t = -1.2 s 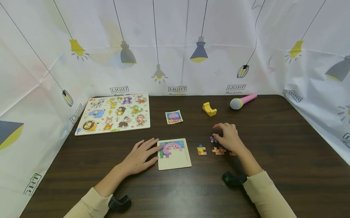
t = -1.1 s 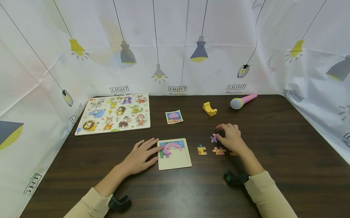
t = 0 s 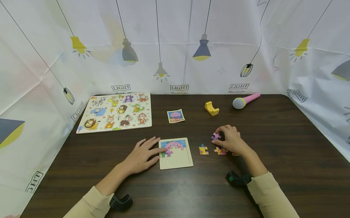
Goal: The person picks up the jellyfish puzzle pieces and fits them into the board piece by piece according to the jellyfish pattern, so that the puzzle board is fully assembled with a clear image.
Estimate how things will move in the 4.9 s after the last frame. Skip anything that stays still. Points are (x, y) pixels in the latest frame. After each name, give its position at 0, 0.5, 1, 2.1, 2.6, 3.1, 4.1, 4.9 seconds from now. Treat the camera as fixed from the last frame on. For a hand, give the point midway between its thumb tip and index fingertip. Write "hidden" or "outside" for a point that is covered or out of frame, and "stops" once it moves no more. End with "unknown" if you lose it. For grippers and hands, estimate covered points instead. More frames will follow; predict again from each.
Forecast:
pink jellyfish center puzzle piece: (217, 137) (215, 135) (209, 135) (184, 148) (176, 152) stops
right hand: (219, 136) (218, 134) (213, 132) (189, 144) (182, 148) (180, 147) (181, 146) (205, 137)

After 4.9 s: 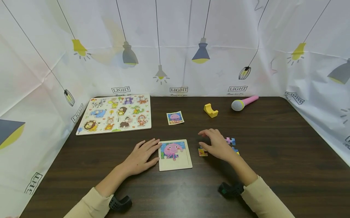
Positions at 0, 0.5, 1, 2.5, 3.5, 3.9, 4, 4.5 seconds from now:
pink and blue puzzle piece: (231, 141) (231, 141) (230, 141) (220, 140) (191, 146) (185, 148) (183, 148) (181, 152)
right hand: (204, 138) (226, 136) (232, 140) (222, 137) (195, 143) (190, 144) (188, 145) (184, 148)

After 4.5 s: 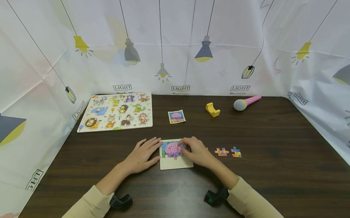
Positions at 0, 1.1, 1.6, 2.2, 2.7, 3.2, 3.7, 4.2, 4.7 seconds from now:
right hand: (185, 147) (186, 151) (187, 151) (196, 149) (206, 148) (210, 149) (208, 149) (209, 149) (208, 145)

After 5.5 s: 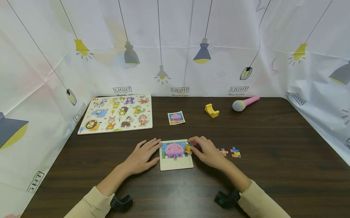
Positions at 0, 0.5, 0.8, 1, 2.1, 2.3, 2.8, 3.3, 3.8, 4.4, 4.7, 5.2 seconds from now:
yellow corner puzzle piece with blue tab: (189, 149) (178, 153) (172, 156) (170, 158) (166, 162) stops
right hand: (194, 145) (183, 148) (178, 151) (176, 153) (173, 157) (174, 159) (174, 160) (175, 159) (191, 152) (209, 149) (218, 150) (224, 151)

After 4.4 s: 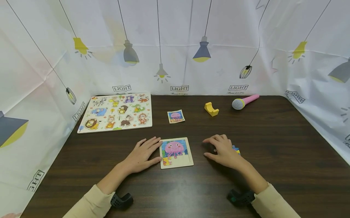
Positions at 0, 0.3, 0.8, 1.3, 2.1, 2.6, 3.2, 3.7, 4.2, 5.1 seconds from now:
right hand: (209, 147) (218, 148) (224, 149) (225, 149) (225, 151) (226, 149) (225, 149) (225, 154) (226, 156) (223, 154)

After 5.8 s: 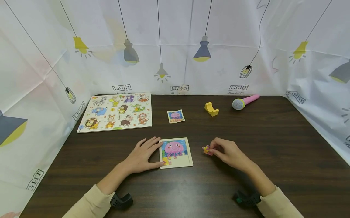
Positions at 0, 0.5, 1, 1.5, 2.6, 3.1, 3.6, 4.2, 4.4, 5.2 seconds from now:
orange and pink puzzle piece: (208, 150) (193, 151) (182, 156) (176, 158) (175, 160) stops
right hand: (216, 150) (202, 150) (189, 153) (183, 155) (180, 160) (181, 160) (184, 160) (200, 152) (208, 149) (234, 148)

